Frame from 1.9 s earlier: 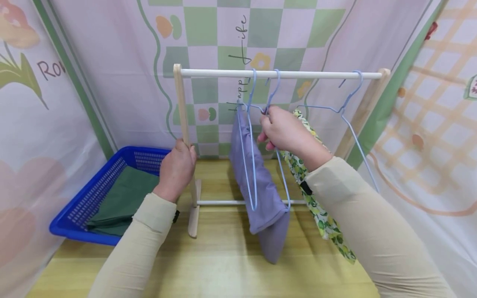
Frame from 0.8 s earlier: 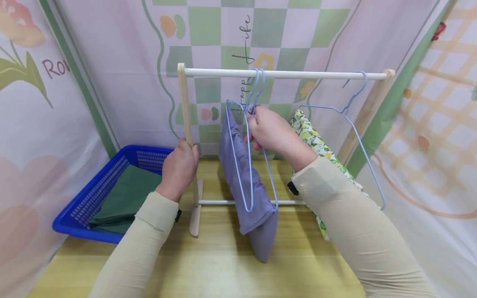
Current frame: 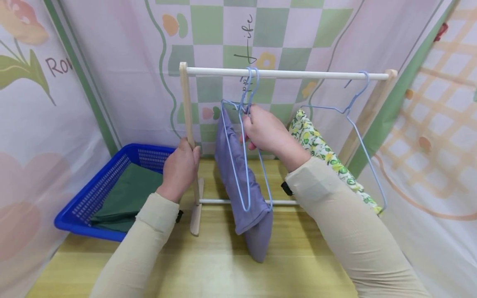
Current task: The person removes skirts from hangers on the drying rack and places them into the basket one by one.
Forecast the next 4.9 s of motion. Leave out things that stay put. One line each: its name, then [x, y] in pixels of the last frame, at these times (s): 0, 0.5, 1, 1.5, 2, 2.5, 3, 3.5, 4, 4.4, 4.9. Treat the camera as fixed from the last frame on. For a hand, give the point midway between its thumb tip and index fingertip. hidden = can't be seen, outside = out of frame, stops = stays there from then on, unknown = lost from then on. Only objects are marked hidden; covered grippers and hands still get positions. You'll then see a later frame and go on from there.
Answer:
blue wire hanger: [259, 151] [260, 152] [261, 152] [262, 153] [261, 153] [261, 153] [261, 152] [261, 152] [264, 153] [266, 154] [268, 154]
left hand: [203, 144] [203, 149] [222, 160] [230, 166] [232, 173] [238, 178] [239, 181] [228, 174] [227, 170] [226, 173] [228, 178]

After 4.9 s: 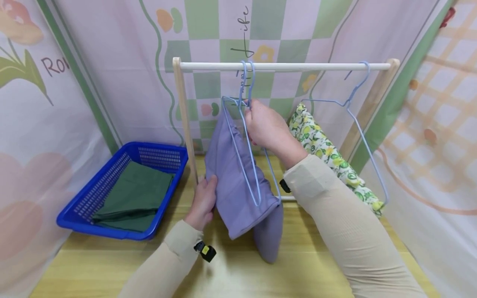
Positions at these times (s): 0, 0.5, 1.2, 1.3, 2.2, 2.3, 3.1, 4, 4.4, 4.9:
purple skirt: [240, 182] [242, 185] [238, 188] [238, 189] [233, 195] [232, 195] [221, 190] [210, 192] [200, 197] [173, 222]
left hand: [227, 176] [229, 185] [221, 189] [220, 191] [205, 200] [201, 200] [172, 194] [146, 204] [128, 207] [99, 206]
right hand: [256, 109] [258, 106] [258, 106] [258, 105] [260, 107] [260, 107] [264, 104] [269, 103] stops

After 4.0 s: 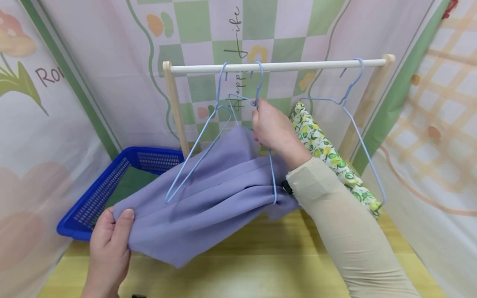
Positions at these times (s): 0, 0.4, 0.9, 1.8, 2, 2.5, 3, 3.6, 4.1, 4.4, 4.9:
purple skirt: [205, 197] [195, 202] [167, 228] [161, 251] [163, 253] [175, 249] [181, 241] [181, 241] [180, 240] [180, 240] [178, 234]
left hand: [141, 210] [123, 214] [93, 215] [117, 185] [121, 178] [146, 164] [158, 162] [167, 167] [170, 167] [169, 166] [167, 158]

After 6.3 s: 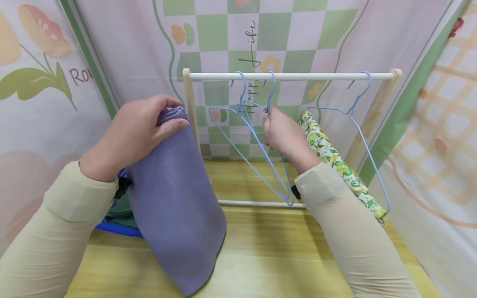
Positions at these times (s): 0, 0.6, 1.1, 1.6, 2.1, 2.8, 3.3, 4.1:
purple skirt: [177, 199] [180, 184] [183, 172] [178, 165] [172, 156] [156, 162] [146, 167] [135, 169]
left hand: [193, 116] [185, 118] [184, 102] [175, 86] [156, 84] [132, 99] [115, 112] [91, 127]

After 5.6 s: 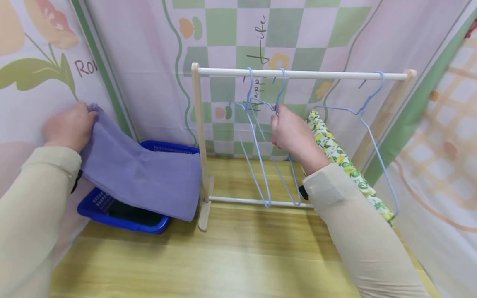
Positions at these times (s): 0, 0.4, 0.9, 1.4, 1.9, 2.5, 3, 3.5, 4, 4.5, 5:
purple skirt: [139, 172] [140, 174] [140, 173] [145, 175] [150, 181] [158, 190] [160, 193] [149, 172] stops
left hand: [102, 117] [105, 121] [123, 115] [143, 118] [162, 136] [191, 166] [194, 173] [207, 161] [219, 157] [219, 153] [220, 150]

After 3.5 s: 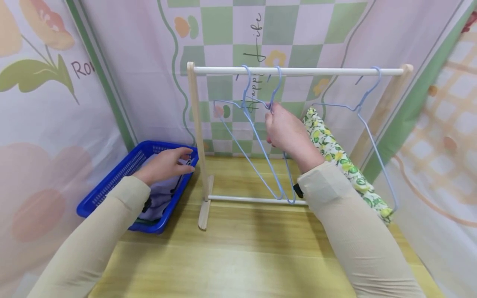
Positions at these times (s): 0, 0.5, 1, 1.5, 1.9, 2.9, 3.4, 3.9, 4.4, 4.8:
blue wire hanger: [359, 132] [359, 132] [359, 132] [359, 132] [359, 132] [359, 132] [359, 132] [349, 135] [346, 135] [338, 135]
lemon print skirt: [342, 162] [342, 162] [342, 162] [342, 162] [342, 162] [342, 162] [342, 162] [341, 184] [332, 180] [324, 181]
left hand: [205, 160] [217, 156] [217, 152] [218, 149] stops
right hand: [277, 107] [276, 110] [281, 105] [285, 104] [289, 102] [347, 95] [379, 103] [372, 101] [362, 107] [351, 107]

